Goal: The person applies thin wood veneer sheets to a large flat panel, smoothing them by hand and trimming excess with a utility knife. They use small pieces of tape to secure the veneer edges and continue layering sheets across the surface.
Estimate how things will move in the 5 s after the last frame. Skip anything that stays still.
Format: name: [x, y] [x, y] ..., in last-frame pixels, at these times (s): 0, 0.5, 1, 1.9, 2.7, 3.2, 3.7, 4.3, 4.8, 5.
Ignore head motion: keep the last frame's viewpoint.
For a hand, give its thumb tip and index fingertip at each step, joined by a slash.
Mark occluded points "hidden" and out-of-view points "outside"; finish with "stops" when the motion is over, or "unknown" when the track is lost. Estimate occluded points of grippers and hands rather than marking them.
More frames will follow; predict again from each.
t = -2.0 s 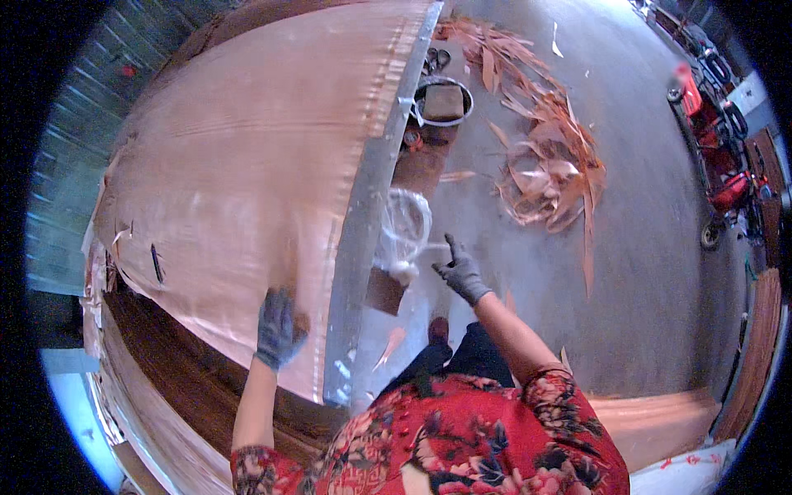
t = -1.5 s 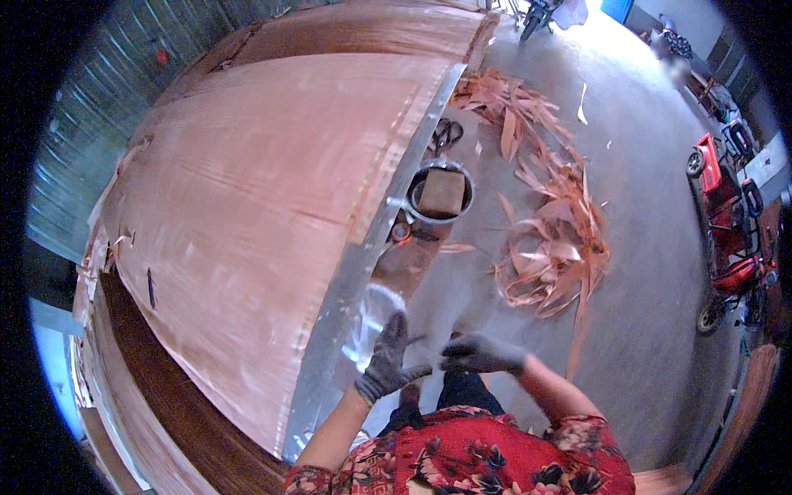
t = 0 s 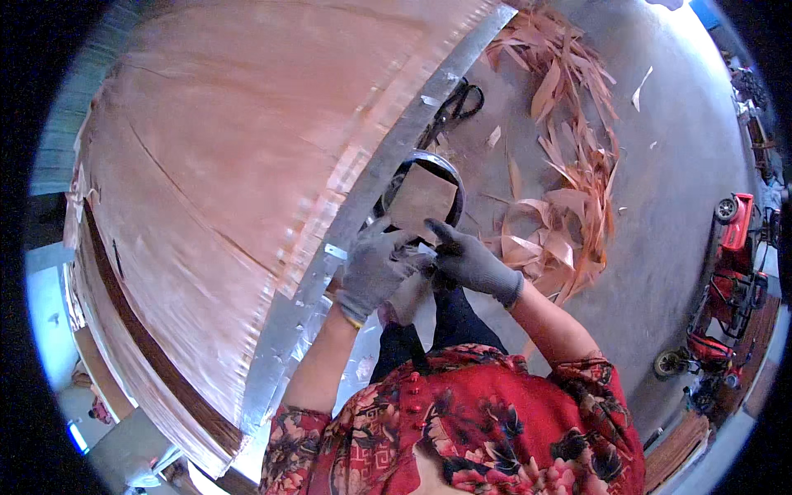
white tape strip: [423, 250] [448, 205] [433, 201] [307, 433] [293, 486] [223, 440] [174, 407] [128, 349] [138, 328] [139, 330]
left hand: [420, 256]/[410, 235] [407, 224]/[400, 230] [379, 264]/[377, 265] [313, 434]/[311, 435] outside [216, 433]/[219, 428] [173, 406]/[176, 401] [148, 370]/[149, 368] [162, 389]/[160, 401] [165, 391]/[160, 399]
right hand: [433, 259]/[425, 221] [489, 199]/[482, 181] [418, 242]/[415, 208] [312, 448]/[308, 440] [257, 442]/[257, 438] [215, 439]/[211, 434] [165, 403]/[166, 401] [118, 340]/[120, 335] [121, 320]/[125, 316] [126, 328]/[128, 322]

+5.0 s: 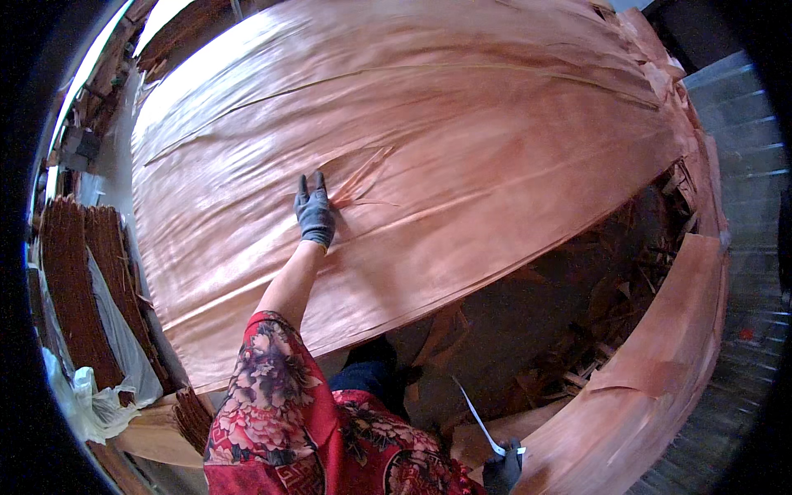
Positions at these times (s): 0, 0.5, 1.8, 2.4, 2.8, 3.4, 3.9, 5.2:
white tape strip: [479, 420] [486, 399] [549, 489] [550, 477] [535, 490] outside outside outside
small reddish veneer scrap: [353, 188] [452, 357] hidden hidden hidden hidden hidden hidden
left hand: [330, 204]/[317, 170] [421, 361]/[446, 349] [573, 468]/[589, 474] [559, 471]/[556, 483] [541, 487]/outside [541, 489]/outside outside outside
right hand: [498, 451]/[502, 445] [523, 439]/[516, 432] [548, 489]/[549, 483] [549, 479]/[550, 473] [549, 470]/[544, 464] outside outside outside

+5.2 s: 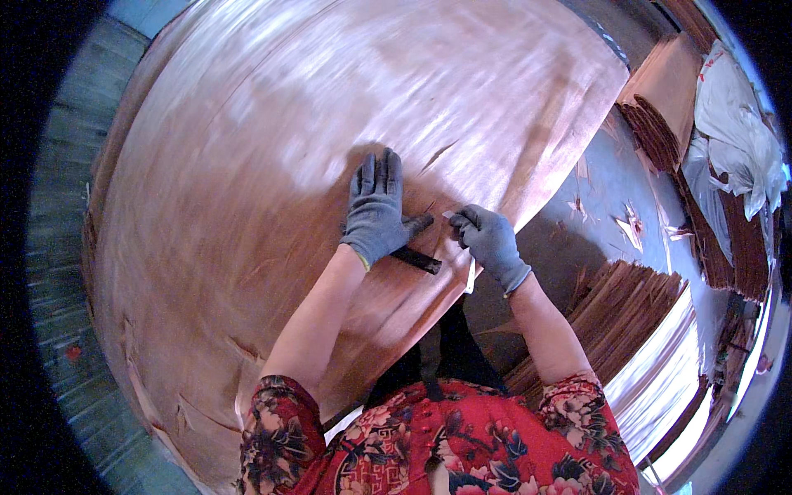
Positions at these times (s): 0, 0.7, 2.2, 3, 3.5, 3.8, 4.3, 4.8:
white tape strip: [471, 272] [473, 265] [404, 290] [382, 321] [368, 341] [374, 343] [408, 338] [439, 332]
left hand: [424, 220]/[389, 153] [416, 207]/[382, 149] [395, 300]/[376, 262] [458, 274]/[456, 239] [335, 300]/[292, 284] [333, 295]/[290, 275] [374, 224]/[346, 196] [259, 354]/[228, 351]
right hand: [455, 217]/[456, 221] [428, 205]/[449, 220] [412, 290]/[425, 297] [429, 342]/[428, 337] [358, 292]/[368, 298] [344, 273]/[370, 276] [360, 324]/[368, 320] [479, 266]/[469, 253]

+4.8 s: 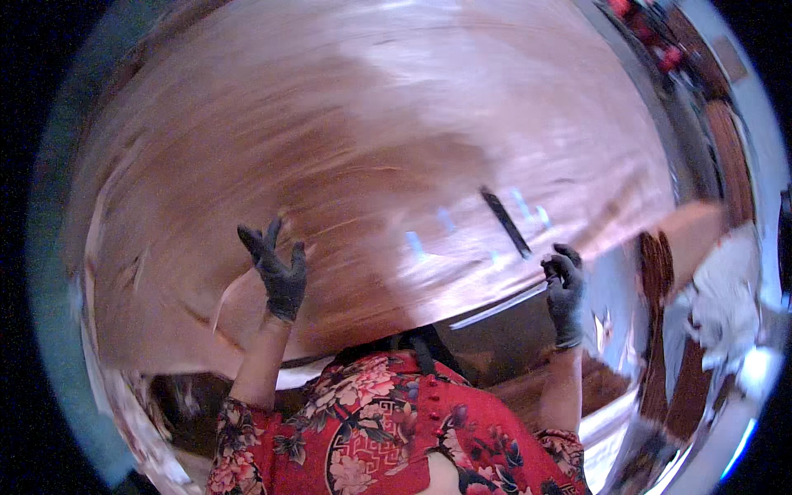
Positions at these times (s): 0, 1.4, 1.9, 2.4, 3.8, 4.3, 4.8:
white tape strip: [497, 306] [303, 256] [286, 277] hidden [272, 278] stops
black utility knife: [505, 222] [276, 160] [262, 161] [266, 165] [172, 311] [163, 301] [169, 293]
wide veneer patch sheet: [210, 291] [162, 329] [140, 341] [155, 327] [150, 343] [161, 332] [173, 324]
torn veneer offcut: hidden [214, 339] [190, 366] [190, 360] [191, 394] hidden hidden
left hand: [303, 247]/[273, 225] [170, 392]/[158, 380] [133, 387]/[126, 377] [145, 350]/[135, 338] [178, 417]/[176, 408] [139, 333]/[128, 318] [144, 336]/[126, 323]
right hand: [550, 269]/[549, 257] [280, 180]/[287, 181] [273, 195]/[273, 196] [271, 248]/[292, 241] [188, 323]/[174, 285] [181, 316]/[162, 297] [183, 307]/[179, 296]

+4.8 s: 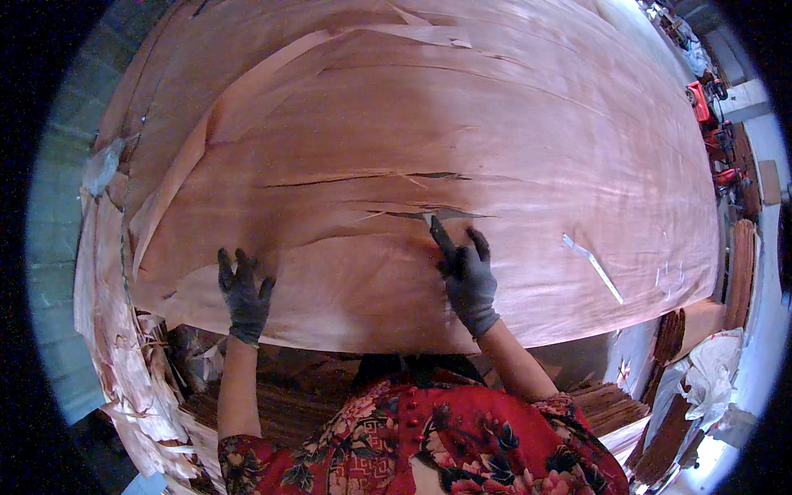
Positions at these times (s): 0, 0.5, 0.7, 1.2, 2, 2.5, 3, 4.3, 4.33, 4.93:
black utility knife: [442, 239] [540, 225] [567, 206] [558, 163] [343, 187] [320, 189] [374, 213] [481, 162] [443, 165] [357, 158]
wide veneer patch sheet: [334, 275] [365, 270] [385, 251] [379, 190] [355, 201] [378, 207] stops
left hand: [264, 279]/[241, 251] [275, 263]/[262, 233] [291, 226]/[275, 193] [332, 152]/[334, 114] [317, 189]/[294, 160] [319, 187]/[295, 160] [339, 199]/[280, 161] [337, 201]/[280, 164] [338, 200]/[279, 163] [346, 197]/[286, 162]
right hand: [445, 263]/[453, 248] [506, 242]/[514, 237] [536, 220]/[541, 221] [535, 184]/[529, 185] [357, 204]/[355, 191] [332, 199]/[339, 193] [395, 227]/[383, 211] [493, 173]/[484, 164] [461, 175]/[454, 166] [347, 170]/[348, 166]

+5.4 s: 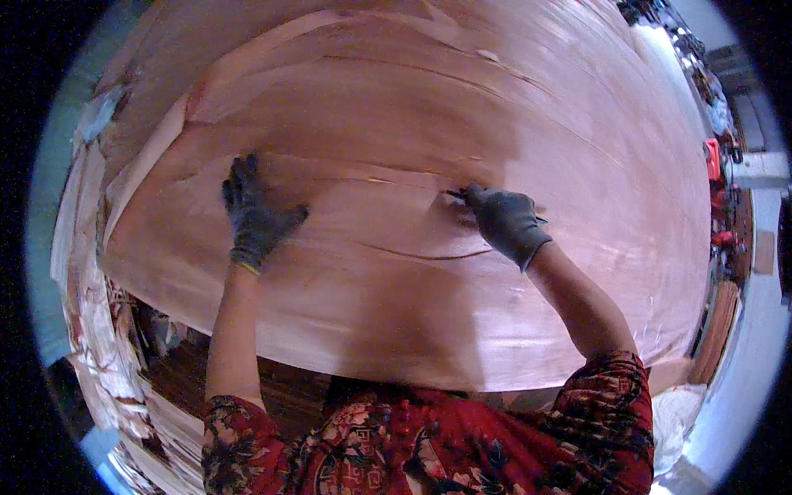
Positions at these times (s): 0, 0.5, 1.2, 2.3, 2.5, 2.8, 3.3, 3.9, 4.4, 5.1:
black utility knife: [476, 202] [513, 245] [520, 224] [424, 188] [420, 186] [420, 182] [416, 181] [408, 179] [398, 182] [408, 188]
wide veneer patch sheet: [365, 213] [365, 213] [365, 213] [383, 201] [383, 202] [381, 197] [370, 194] [358, 184] [338, 184] [369, 189]
narrow veneer strip: hidden hidden hidden hidden hidden hidden [315, 228] [309, 231] [99, 140] hidden
left hand: [302, 207]/[251, 156] [283, 203]/[242, 154] [289, 200]/[248, 153] [232, 148]/[235, 110] [242, 153]/[242, 103] [245, 184]/[244, 124] [260, 223]/[240, 139] [259, 235]/[258, 223] [106, 75]/[99, 73] [383, 222]/[366, 167]
right hand: [470, 207]/[473, 199] [528, 262]/[522, 252] [513, 243]/[514, 213] [415, 203]/[418, 179] [411, 198]/[413, 173] [408, 195]/[412, 170] [408, 194]/[414, 175] [401, 198]/[404, 172] [390, 185]/[397, 193] [399, 199]/[404, 176]

